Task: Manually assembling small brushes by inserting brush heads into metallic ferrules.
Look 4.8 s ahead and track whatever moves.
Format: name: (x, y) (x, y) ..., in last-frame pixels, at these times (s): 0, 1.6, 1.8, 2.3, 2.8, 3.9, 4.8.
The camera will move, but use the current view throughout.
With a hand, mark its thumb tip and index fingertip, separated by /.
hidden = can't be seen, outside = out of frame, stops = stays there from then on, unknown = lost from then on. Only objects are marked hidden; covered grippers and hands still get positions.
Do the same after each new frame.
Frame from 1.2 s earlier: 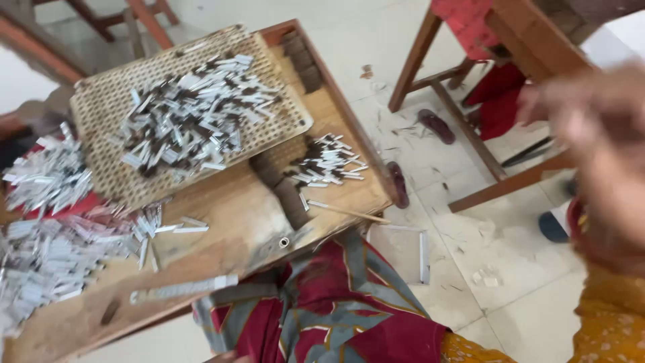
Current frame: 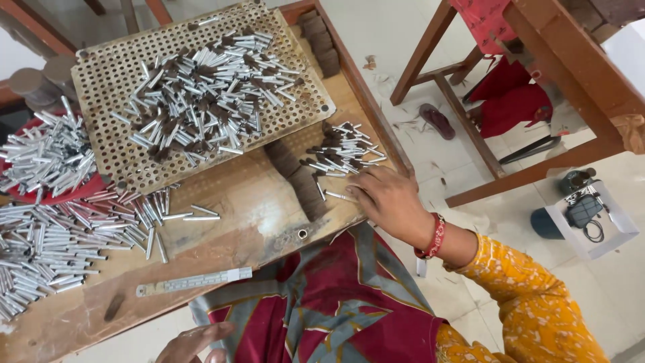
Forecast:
thin wooden stick: (348, 199) (352, 198) (352, 173) hidden hidden (348, 203) (348, 203)
left hand: (219, 331)/(229, 327) (211, 335)/(211, 326) (214, 315)/(214, 308) (233, 307)/(231, 299) (226, 305)/(215, 296) (205, 235)/(197, 231) (213, 291)/(205, 284)
right hand: (353, 194)/(352, 183) (348, 182)/(358, 172) (351, 183)/(362, 177) (325, 191)/(333, 183) (342, 171)/(348, 165) (315, 231)/(310, 216) (255, 268)/(254, 261)

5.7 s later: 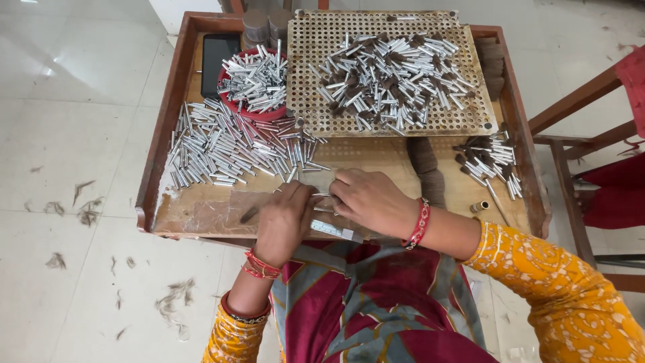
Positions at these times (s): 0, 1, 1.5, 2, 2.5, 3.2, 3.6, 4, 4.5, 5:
small bunch of silver ferrules: (321, 202) (308, 200) (308, 200) (308, 200) (308, 200) (308, 200) (326, 202) (317, 198) (311, 194) (319, 194)
left hand: (314, 198)/(312, 189) (295, 197)/(292, 193) (289, 191)/(286, 178) (287, 189)/(286, 178) (288, 188)/(286, 179) (300, 212)/(305, 198) (315, 216)/(315, 209) (303, 203)/(304, 192) (301, 199)/(301, 191) (312, 214)/(313, 206)
right hand: (336, 205)/(342, 194) (329, 197)/(323, 180) (305, 178)/(305, 175) (314, 164)/(311, 161) (317, 167)/(319, 162) (351, 199)/(351, 197) (340, 211)/(347, 205) (319, 175)/(321, 172) (319, 200)/(326, 191) (345, 210)/(346, 203)

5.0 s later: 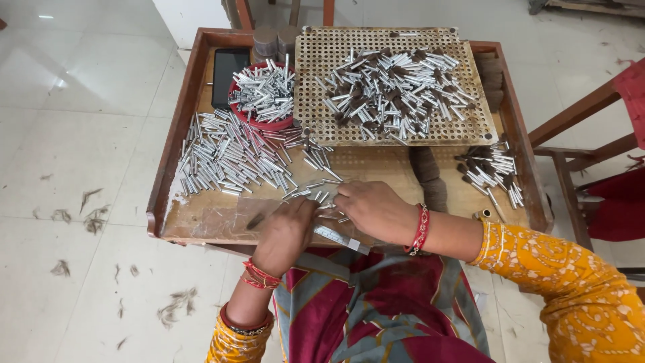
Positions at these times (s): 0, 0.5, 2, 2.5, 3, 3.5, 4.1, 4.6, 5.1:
steel ruler: (326, 233) (326, 233) (312, 252) (296, 238) (330, 221) stops
strip of brown bristles: (430, 182) (430, 182) (430, 182) (430, 182) (430, 182) (438, 200) (429, 191) (435, 193) (435, 183)
left hand: (313, 218)/(315, 210) (299, 199)/(304, 179) (321, 270)/(329, 247) (316, 247)/(325, 228) (399, 209)/(403, 182) (432, 173)/(430, 153) (406, 198)/(399, 175) (420, 204)/(409, 175) (420, 251)/(413, 207)
right hand: (346, 215)/(347, 209) (345, 178)/(349, 174) (369, 223)/(354, 210) (382, 292)/(382, 284) (470, 223)/(452, 194) (478, 215)/(459, 181) (431, 242)/(432, 235) (468, 203)/(448, 171) (487, 259)/(462, 208)

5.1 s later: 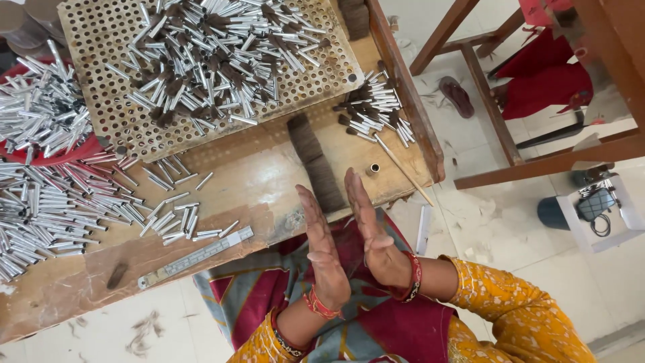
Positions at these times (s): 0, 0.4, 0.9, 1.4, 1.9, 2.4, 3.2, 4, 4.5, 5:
small brass shaping cup: (374, 169) (374, 169) (374, 169) (374, 169) (374, 169) (374, 169) (374, 169) (374, 158) (349, 218) (342, 231)
small tuft of brown bristles: hidden hidden hidden hidden (338, 213) (341, 213) (357, 237) (406, 192) (358, 216) (347, 231)
left hand: (314, 256)/(302, 197) (323, 190)/(283, 145) (329, 196)/(300, 128) (334, 202)/(306, 128) (335, 202)/(309, 129) (315, 205)/(288, 167) (347, 238)/(349, 238) (378, 165)/(373, 149) (344, 225)/(340, 214) (333, 239)/(331, 229)
right hand: (387, 240)/(360, 176) (369, 226)/(340, 213) (364, 217)/(344, 209) (353, 217)/(341, 207) (354, 222)/(348, 215) (360, 226)/(346, 213) (359, 251)/(353, 224) (409, 187)/(412, 181) (366, 215)/(360, 211) (353, 239)/(346, 221)

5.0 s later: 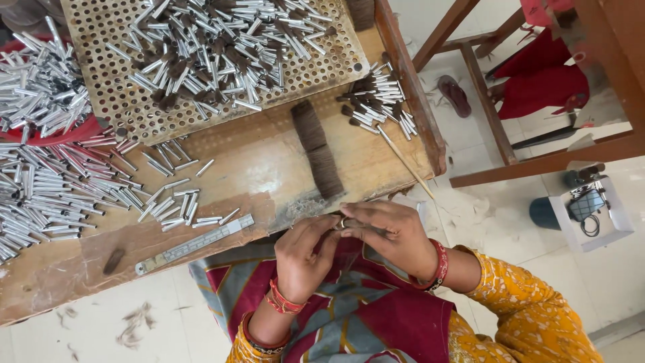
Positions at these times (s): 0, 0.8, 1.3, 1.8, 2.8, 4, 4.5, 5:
small brass shaping cup: (343, 223) (334, 233) (321, 214) (323, 213) (322, 213) (316, 212) stops
small tuft of brown bristles: (348, 223) (339, 229) (320, 214) (325, 212) (323, 213) (318, 213) (320, 219) (324, 243)
left hand: (334, 231)/(332, 220) (329, 240)/(313, 211) (221, 225)/(219, 221) (240, 213)/(234, 207) (326, 224)/(308, 210) (314, 221)/(311, 211) (320, 241)/(323, 229) (321, 246)/(327, 244)
right hand: (354, 231)/(347, 212) (344, 244)/(341, 206) (325, 221)/(320, 206) (327, 221)/(322, 209) (335, 221)/(322, 203) (322, 218)/(314, 206) (333, 225)/(327, 219) (336, 242)/(327, 235)

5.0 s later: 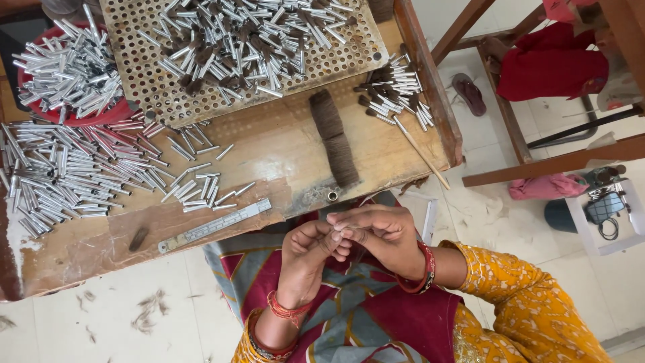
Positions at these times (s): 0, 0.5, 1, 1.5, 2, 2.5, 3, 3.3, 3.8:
small tuft of brown bristles: (340, 231) (349, 234) (336, 244) (343, 236) (339, 236) (343, 239) (341, 230) (343, 231) (350, 234)
silver metal ferrule: hidden hidden hidden hidden (336, 242) (340, 244) (333, 230) stops
left hand: (336, 234)/(341, 232) (336, 237)/(337, 238) (330, 246)/(335, 241) (246, 206)/(241, 202) (324, 234)/(324, 224) (326, 234)/(327, 231) (324, 227)/(319, 225) stops
right hand: (352, 229)/(343, 223) (353, 248)/(339, 218) (348, 250)/(341, 241) (355, 238)/(346, 232) (356, 241)/(347, 233) (354, 242)/(348, 233) (349, 238)/(340, 226) (350, 240)/(339, 227) (348, 251)/(340, 204)

